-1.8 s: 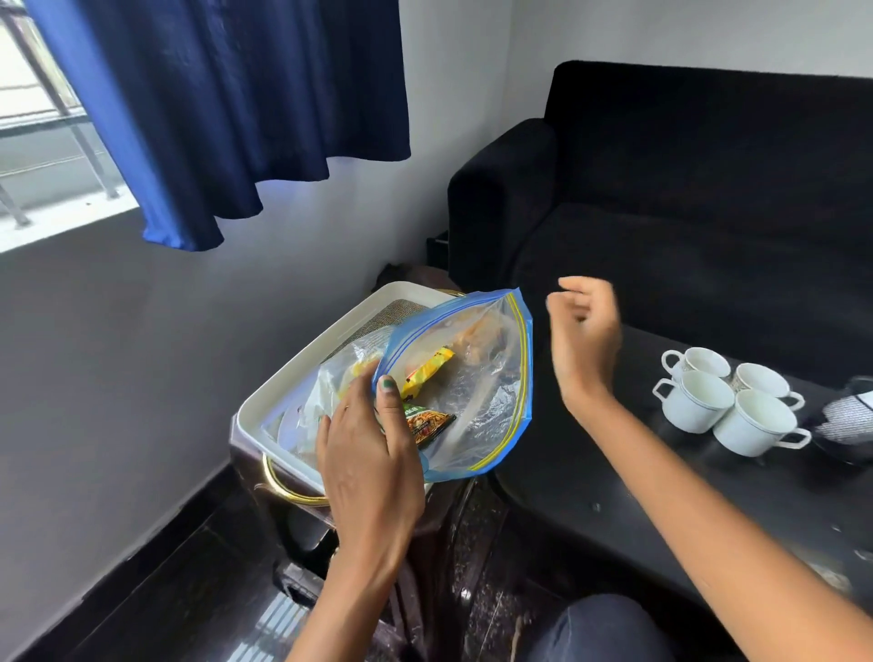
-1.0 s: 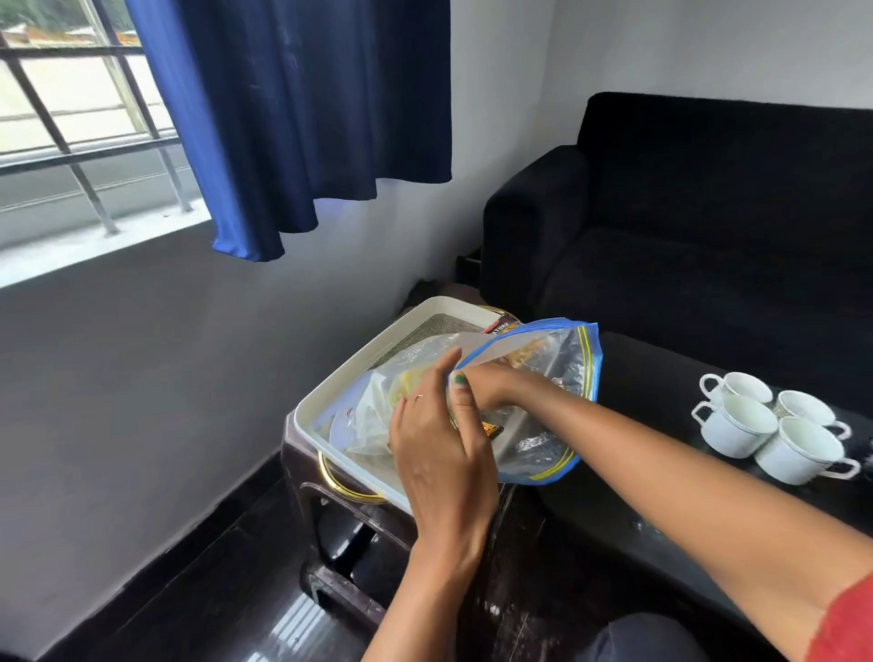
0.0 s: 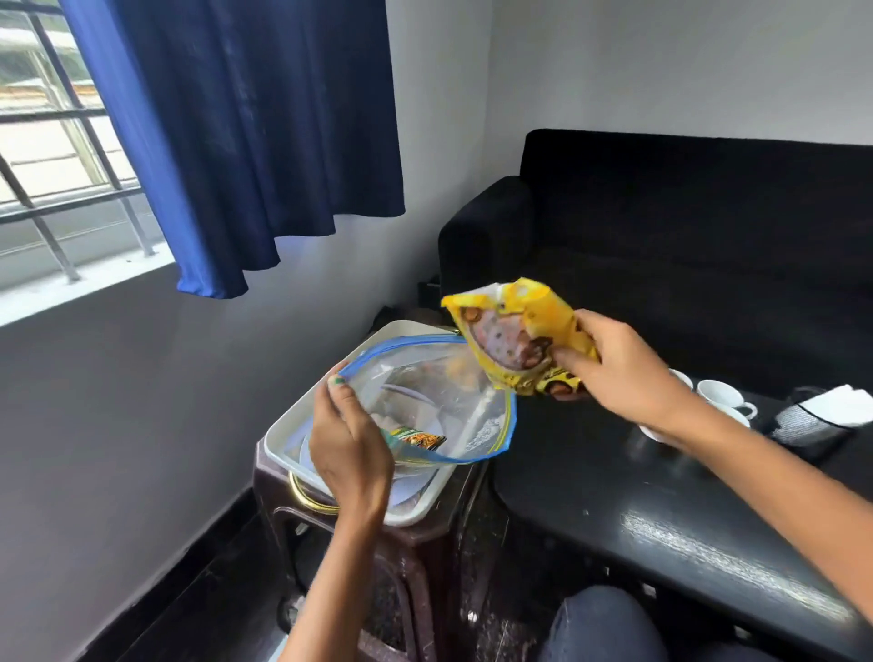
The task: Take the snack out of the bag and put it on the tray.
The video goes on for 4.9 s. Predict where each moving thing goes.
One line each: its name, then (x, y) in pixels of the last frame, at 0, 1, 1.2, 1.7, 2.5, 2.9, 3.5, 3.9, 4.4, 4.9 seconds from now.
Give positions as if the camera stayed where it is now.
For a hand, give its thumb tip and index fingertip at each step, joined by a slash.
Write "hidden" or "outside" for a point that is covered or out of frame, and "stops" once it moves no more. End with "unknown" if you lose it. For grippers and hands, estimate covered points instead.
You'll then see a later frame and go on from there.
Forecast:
clear zip bag with blue seal: (416, 403) (336, 393) (341, 395) (379, 394) (409, 403) (411, 394) (388, 407) (303, 354) (267, 324) (280, 320)
yellow Zoff soya chunks packet: (521, 338) (453, 403) (446, 410) (433, 417) stops
green snack mix packet: (413, 440) (358, 419) (364, 422) (380, 424) (396, 423) (402, 423) (513, 415) (531, 387) (391, 447) (376, 459)
left hand: (329, 384)/(348, 372) (189, 391)/(230, 374) (199, 390)/(239, 374) (260, 373)/(289, 354) (350, 366)/(377, 355) (370, 366)/(387, 354) (367, 381)/(389, 391) (209, 396)/(268, 373) (175, 393)/(239, 360) (190, 388)/(253, 357)
right hand: (548, 348)/(542, 345) (461, 387)/(456, 387) (457, 393)/(460, 392) (489, 309)/(478, 316) (374, 441)/(375, 440) (380, 441)/(382, 426) (523, 451)/(530, 402) (535, 422)/(551, 383) (417, 460)/(398, 431) (404, 463)/(384, 426)

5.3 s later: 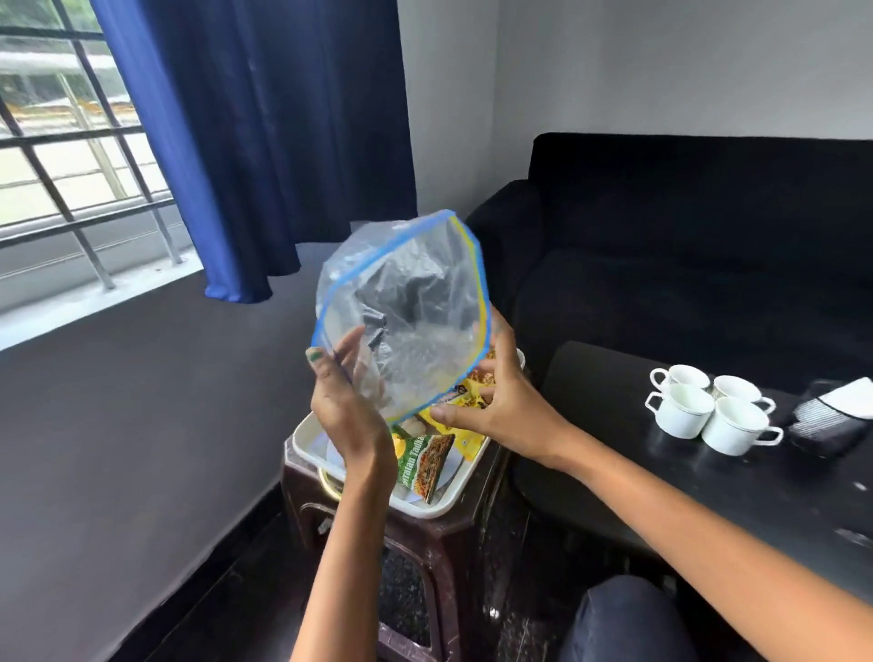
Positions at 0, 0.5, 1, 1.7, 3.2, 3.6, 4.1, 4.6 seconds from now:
clear zip bag with blue seal: (404, 314) (408, 335) (462, 310) (445, 338) (537, 409) (659, 434) outside outside
left hand: (310, 353)/(360, 330) (423, 348)/(477, 340) (404, 356)/(380, 334) (462, 367)/(426, 341) (559, 435)/(530, 391) (673, 452)/(644, 441) outside outside
right hand: (431, 411)/(474, 302) (451, 370)/(460, 337) (513, 323)/(521, 316) (463, 401)/(447, 376) (565, 426)/(534, 383) (668, 443)/(653, 421) outside outside

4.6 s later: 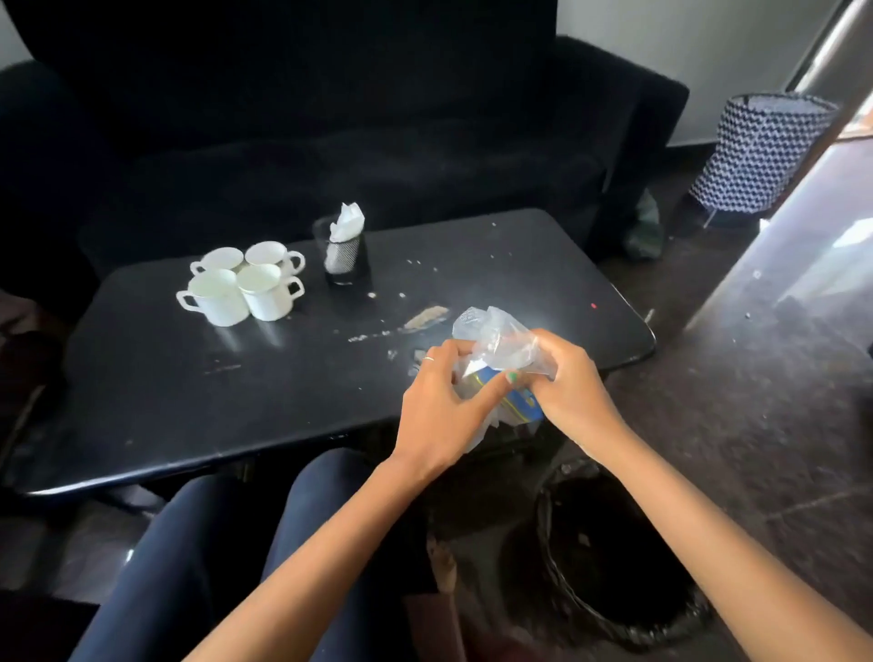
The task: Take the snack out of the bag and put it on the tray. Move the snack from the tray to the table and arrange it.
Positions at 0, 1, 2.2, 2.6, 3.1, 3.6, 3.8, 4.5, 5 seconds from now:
clear zip bag with blue seal: (499, 362) (637, 530) (599, 530) (581, 563) (581, 563) hidden hidden hidden hidden
left hand: (518, 374)/(495, 354) (615, 566)/(609, 511) (593, 558)/(596, 514) (590, 495)/(596, 447) (492, 419)/(496, 356) (200, 367)/(170, 296) (64, 385)/(12, 311) outside outside
right hand: (518, 374)/(497, 350) (646, 567)/(647, 535) (605, 552)/(616, 543) (600, 509)/(615, 477) (519, 398)/(531, 346) (246, 340)/(245, 273) (121, 354)/(106, 284) outside outside

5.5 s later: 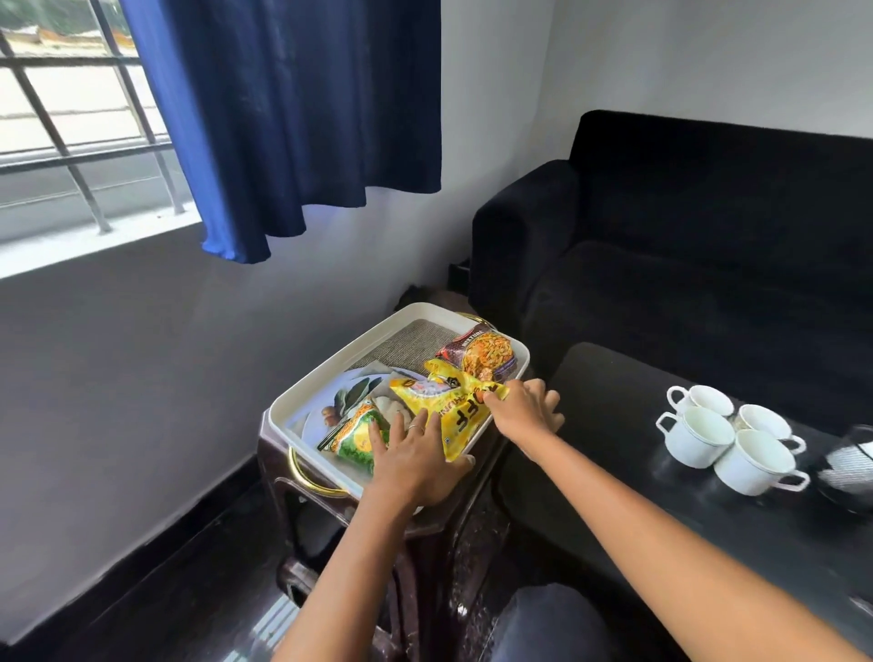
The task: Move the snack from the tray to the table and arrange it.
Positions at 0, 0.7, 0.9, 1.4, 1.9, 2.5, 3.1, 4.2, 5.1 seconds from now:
yellow Zoff soya chunks packet: (447, 403) (457, 380) (496, 381) (635, 392) (600, 387) (645, 384) (649, 409) (600, 405) (618, 439)
left hand: (470, 448)/(435, 401) (478, 400)/(430, 340) (496, 380)/(448, 320) (628, 363)/(606, 356) (591, 368)/(588, 376) (647, 442)/(631, 416) (628, 391)/(643, 395) (588, 369)/(589, 372) (529, 360)/(580, 358)
right hand: (488, 388)/(506, 390) (471, 363)/(475, 355) (502, 342)/(492, 337) (628, 291)/(603, 275) (667, 376)/(654, 389) (694, 382)/(686, 384) (697, 403)/(693, 395) (629, 475)/(634, 488) (585, 525)/(583, 526)

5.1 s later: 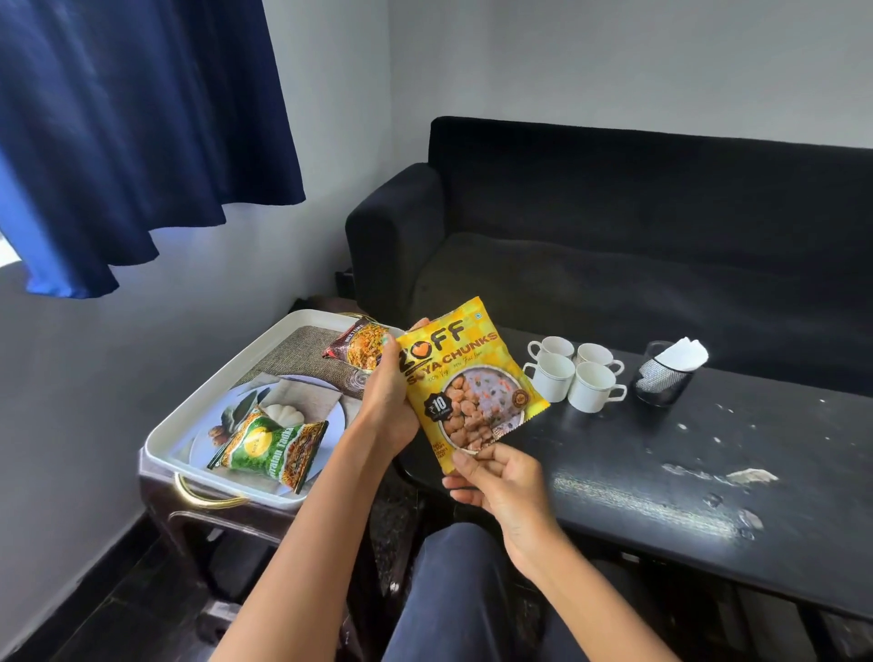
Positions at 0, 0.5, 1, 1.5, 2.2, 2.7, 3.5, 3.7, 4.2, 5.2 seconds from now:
yellow Zoff soya chunks packet: (467, 382) (470, 390) (536, 437) (538, 445) (534, 430) (532, 421) (514, 446) stops
green snack mix packet: (271, 448) (271, 448) (271, 448) (271, 448) (271, 448) (271, 448) (271, 448) (282, 439) (301, 431) (502, 416)
left hand: (391, 335)/(432, 326) (397, 338)/(439, 330) (483, 367)/(512, 384) (512, 399)/(498, 393) (531, 454)/(541, 418) (521, 435)/(529, 400) (254, 447)/(242, 438) (266, 450)/(239, 429) (289, 422)/(264, 409) (456, 341)/(467, 372)
right hand: (452, 456)/(452, 458) (547, 409)/(533, 399) (562, 427)/(559, 413) (566, 454)/(572, 455) (540, 459)/(551, 426) (535, 444)/(544, 414) (347, 432)/(337, 422) (324, 433)/(326, 408) (339, 409)/(333, 404) (567, 420)/(562, 407)

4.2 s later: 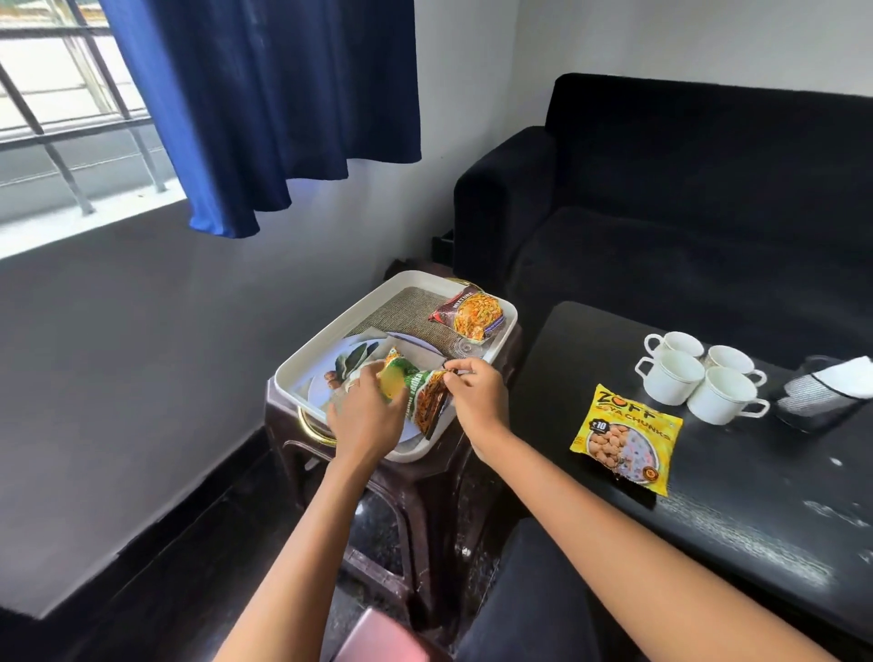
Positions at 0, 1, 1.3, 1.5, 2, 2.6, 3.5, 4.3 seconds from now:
yellow Zoff soya chunks packet: (629, 438) (629, 438) (629, 438) (629, 438) (629, 438) (629, 438) (635, 437) (605, 427)
green snack mix packet: (412, 390) (641, 415) (644, 426) (671, 458) (724, 446) (754, 475) (718, 484) (683, 455)
left hand: (403, 380)/(379, 364) (596, 324)/(607, 360) (634, 329)/(629, 366) (696, 354)/(685, 388) (667, 364)/(679, 389) (752, 473)/(755, 470) (658, 439)/(662, 413) (643, 445)/(633, 405)
right hand: (450, 375)/(445, 370) (724, 433)/(722, 417) (727, 451)/(734, 427) (698, 463)/(696, 400) (751, 442)/(733, 415) (817, 471)/(786, 457) (747, 494)/(769, 488) (675, 464)/(704, 437)

